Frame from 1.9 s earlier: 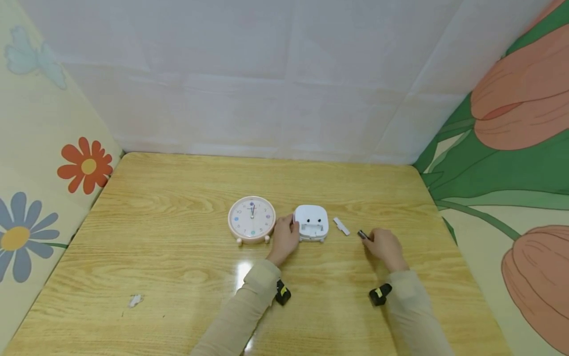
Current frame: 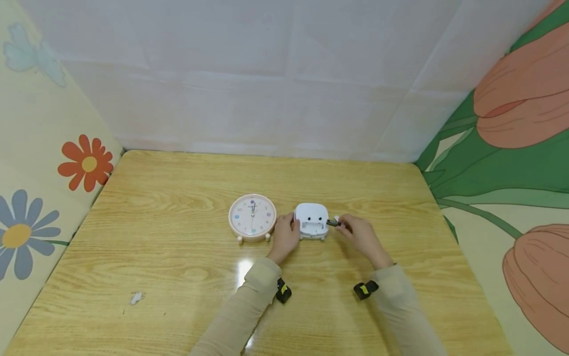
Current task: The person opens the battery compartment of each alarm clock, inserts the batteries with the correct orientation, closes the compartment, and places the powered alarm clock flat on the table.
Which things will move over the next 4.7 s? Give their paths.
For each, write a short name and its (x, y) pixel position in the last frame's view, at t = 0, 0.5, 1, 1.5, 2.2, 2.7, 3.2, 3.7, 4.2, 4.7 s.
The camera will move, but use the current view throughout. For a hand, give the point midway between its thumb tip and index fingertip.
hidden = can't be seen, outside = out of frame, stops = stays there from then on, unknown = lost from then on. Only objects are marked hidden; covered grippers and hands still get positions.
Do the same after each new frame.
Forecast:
black battery: (333, 223) (327, 226) (323, 225) (321, 225) (318, 226) (316, 225) (313, 226) stops
right hand: (340, 228) (333, 230) (329, 228) (329, 225) (328, 227) (327, 228) (324, 229) stops

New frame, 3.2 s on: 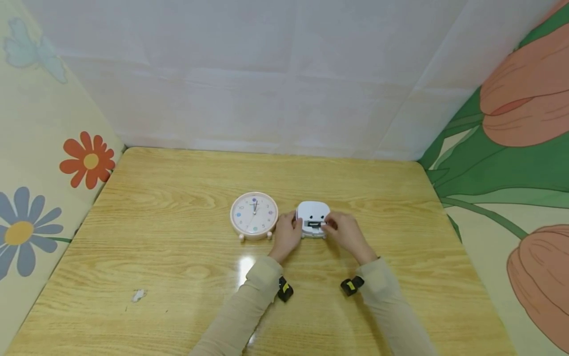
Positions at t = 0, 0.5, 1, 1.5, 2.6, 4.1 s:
right hand: (326, 227) (326, 227) (324, 227) (324, 227) (320, 231) (345, 225)

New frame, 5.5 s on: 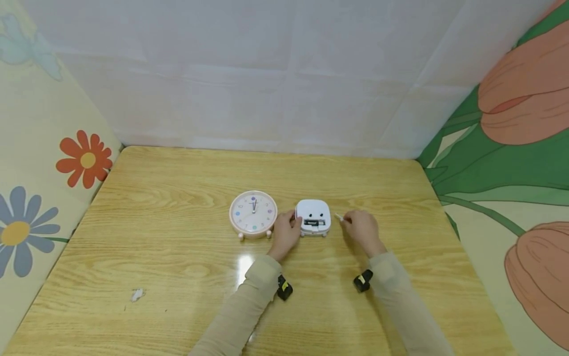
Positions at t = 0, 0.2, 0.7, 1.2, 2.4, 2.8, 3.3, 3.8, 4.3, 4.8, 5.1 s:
white battery cover: (340, 219) (339, 217) (336, 218) (328, 224) (312, 222) stops
right hand: (347, 223) (345, 221) (343, 222) (334, 227) (322, 228) stops

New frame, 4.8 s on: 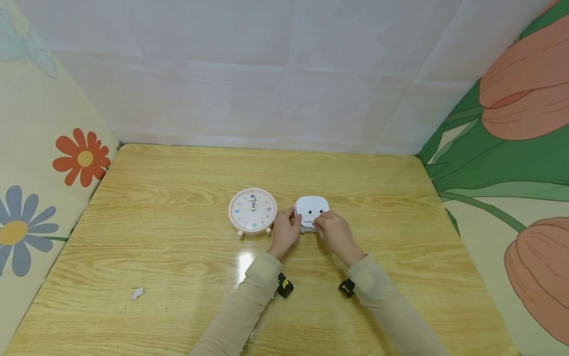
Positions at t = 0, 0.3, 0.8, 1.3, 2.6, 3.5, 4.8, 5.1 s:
right hand: (318, 226) (318, 226) (317, 225) (323, 213) stops

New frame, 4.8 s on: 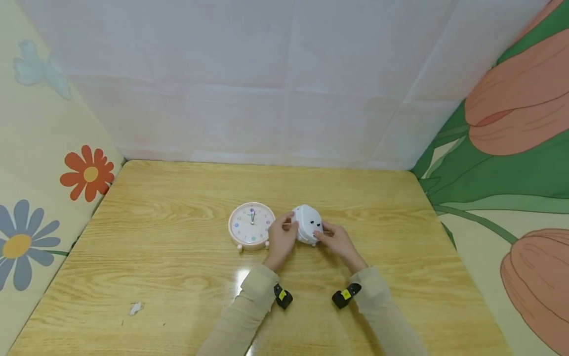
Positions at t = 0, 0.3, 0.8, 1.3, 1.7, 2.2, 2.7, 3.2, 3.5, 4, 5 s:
right hand: (320, 228) (319, 228) (318, 227) (318, 226) (317, 226) (318, 225) (320, 220) (321, 222) (322, 221) (323, 221) (328, 220)

